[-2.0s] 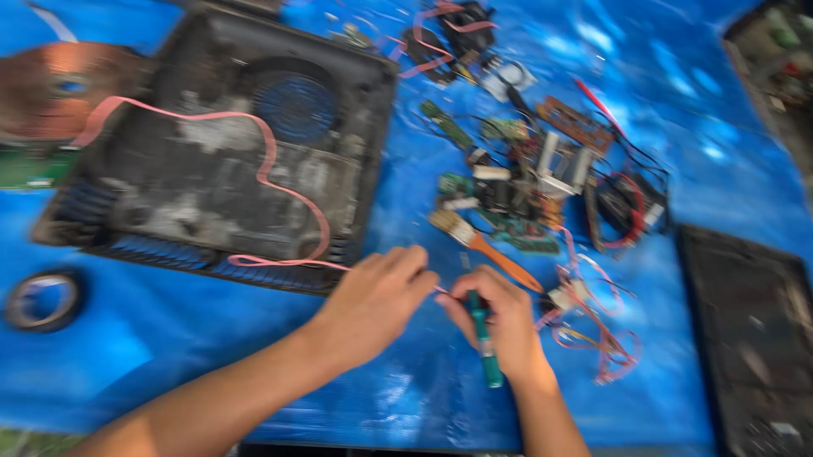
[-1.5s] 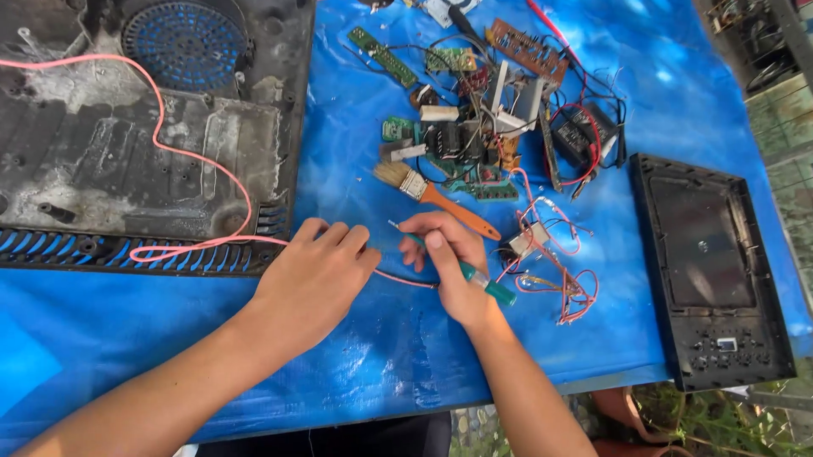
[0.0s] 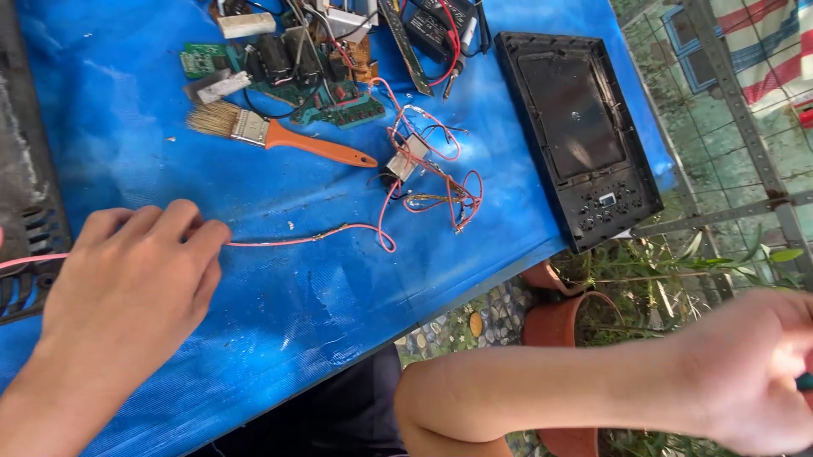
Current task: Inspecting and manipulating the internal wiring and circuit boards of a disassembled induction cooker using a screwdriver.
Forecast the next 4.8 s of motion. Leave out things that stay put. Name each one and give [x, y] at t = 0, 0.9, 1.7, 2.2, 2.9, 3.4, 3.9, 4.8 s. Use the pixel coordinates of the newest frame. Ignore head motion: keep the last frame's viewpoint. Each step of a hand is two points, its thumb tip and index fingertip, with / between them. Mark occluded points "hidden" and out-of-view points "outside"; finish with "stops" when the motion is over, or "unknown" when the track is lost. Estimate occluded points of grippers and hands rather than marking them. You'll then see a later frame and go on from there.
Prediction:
long pink wire: [32, 259] [6, 272] [6, 273] [11, 273] [12, 270] [15, 271] stops
left hand: [196, 255]/[199, 242] [182, 252]/[211, 238] [186, 255]/[217, 247] [183, 249]/[201, 248] [180, 257]/[224, 239] [186, 257]/[231, 246] [187, 255]/[234, 244] [190, 250]/[236, 241]
right hand: [809, 193]/[780, 136] [252, 176]/[248, 204] [254, 194]/[257, 234] [260, 186]/[260, 225] [268, 191]/[270, 231] [262, 181]/[280, 236] [253, 190]/[269, 241] [247, 183]/[266, 239]

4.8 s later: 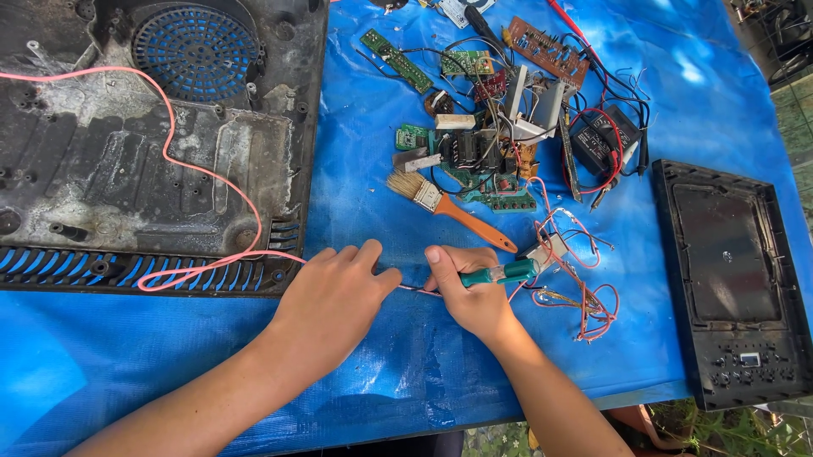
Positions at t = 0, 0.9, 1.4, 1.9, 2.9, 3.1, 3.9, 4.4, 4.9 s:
green tester screwdriver: [485, 275] [487, 270] [485, 265] [493, 273] [495, 283] [463, 262] [460, 264] [454, 268] [455, 268]
long pink wire: [268, 253] [275, 251] [280, 246] [304, 238] [310, 238] [255, 235] [244, 245] stops
left hand: [364, 275]/[396, 279] [370, 290]/[380, 284] [362, 288]/[373, 275] [386, 287]/[397, 278] [396, 291]/[400, 289] [355, 278]/[365, 276] [351, 283]/[376, 274] [344, 275]/[371, 272] [342, 274]/[371, 273]
right hand: [431, 240]/[424, 287] [430, 251]/[435, 282] [433, 249]/[431, 275] [443, 260]/[433, 267] [444, 262]/[442, 295] [409, 247]/[407, 275] [403, 239]/[401, 282] [395, 241]/[395, 283] [395, 241]/[395, 284]

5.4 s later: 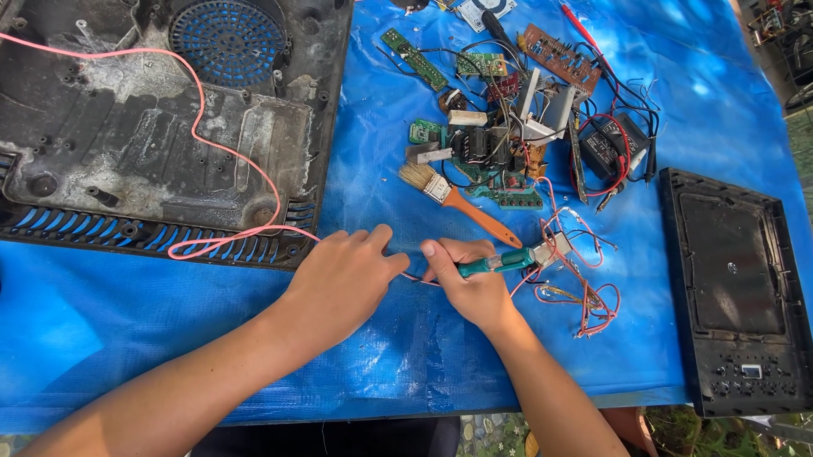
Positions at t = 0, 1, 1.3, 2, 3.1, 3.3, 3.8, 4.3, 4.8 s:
right hand: [425, 237]/[422, 276] [441, 232]/[434, 275] [431, 236]/[427, 280] [432, 234]/[427, 277] [429, 235]/[426, 277] [435, 232]/[430, 273] [422, 240]/[423, 278] stops

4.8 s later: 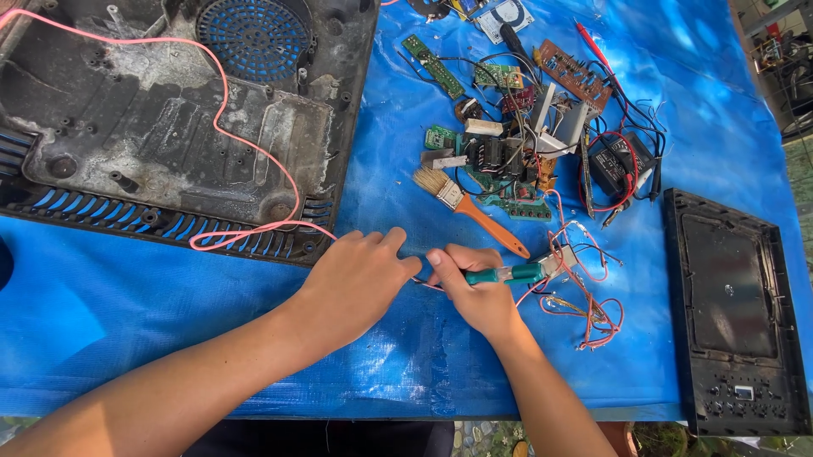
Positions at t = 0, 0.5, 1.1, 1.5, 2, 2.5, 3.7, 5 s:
green tester screwdriver: [492, 275] [487, 278] [487, 278] [490, 276] [498, 273] [515, 267] [496, 309] [474, 317]
long pink wire: [301, 222] [299, 224] [300, 224] [299, 223] [300, 224] [300, 223] [280, 231] [269, 229]
left hand: [385, 264]/[414, 267] [384, 263]/[411, 268] [383, 264]/[411, 269] [382, 266]/[411, 269] [383, 264]/[412, 267] [383, 262]/[414, 265] [411, 274]/[433, 258] [415, 301]/[466, 275]
right hand: [432, 246]/[432, 283] [426, 250]/[427, 283] [424, 254]/[428, 284] [428, 252]/[429, 282] [439, 248]/[436, 282] [468, 236]/[448, 272] [450, 273]/[457, 261] [429, 293]/[436, 283]

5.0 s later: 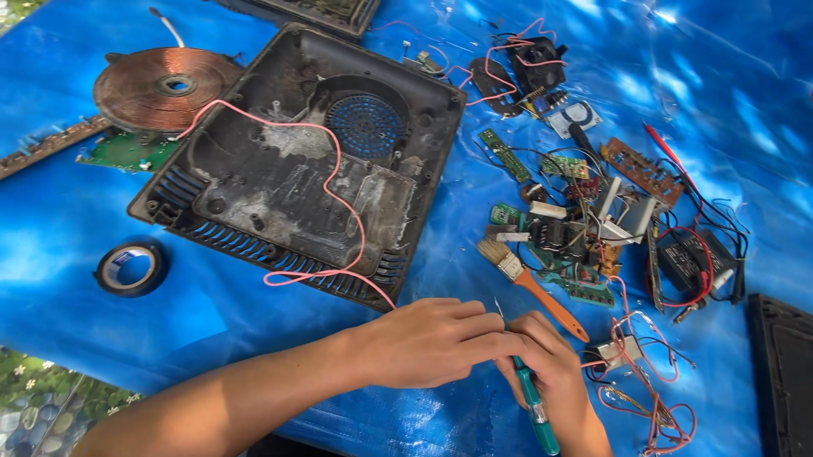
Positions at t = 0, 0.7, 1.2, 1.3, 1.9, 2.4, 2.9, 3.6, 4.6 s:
left hand: [470, 357]/[519, 339] [468, 357]/[515, 341] [483, 359]/[519, 343] [480, 353]/[520, 332] [476, 352]/[516, 331] [472, 351]/[506, 337] [475, 349]/[499, 341] [472, 354]/[500, 343] [474, 353]/[488, 347]

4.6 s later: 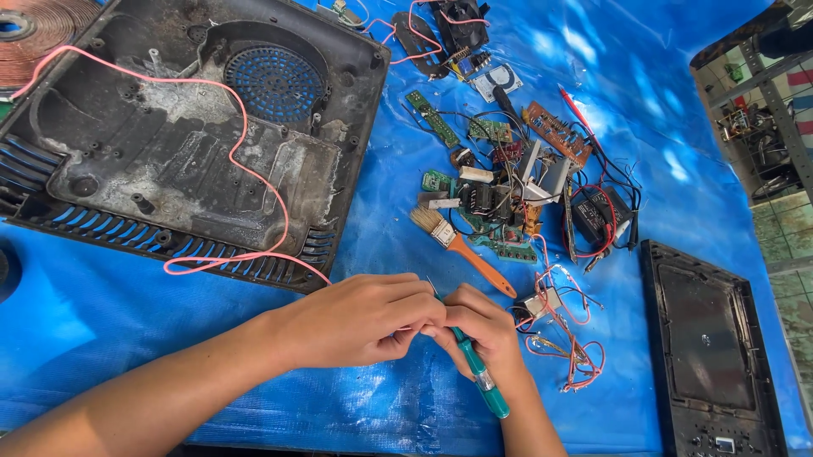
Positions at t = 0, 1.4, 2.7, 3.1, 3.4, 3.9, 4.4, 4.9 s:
left hand: [413, 328]/[426, 321] [410, 338]/[426, 330] [412, 332]/[427, 324] [416, 332]/[430, 325] [423, 333]/[430, 323] stops

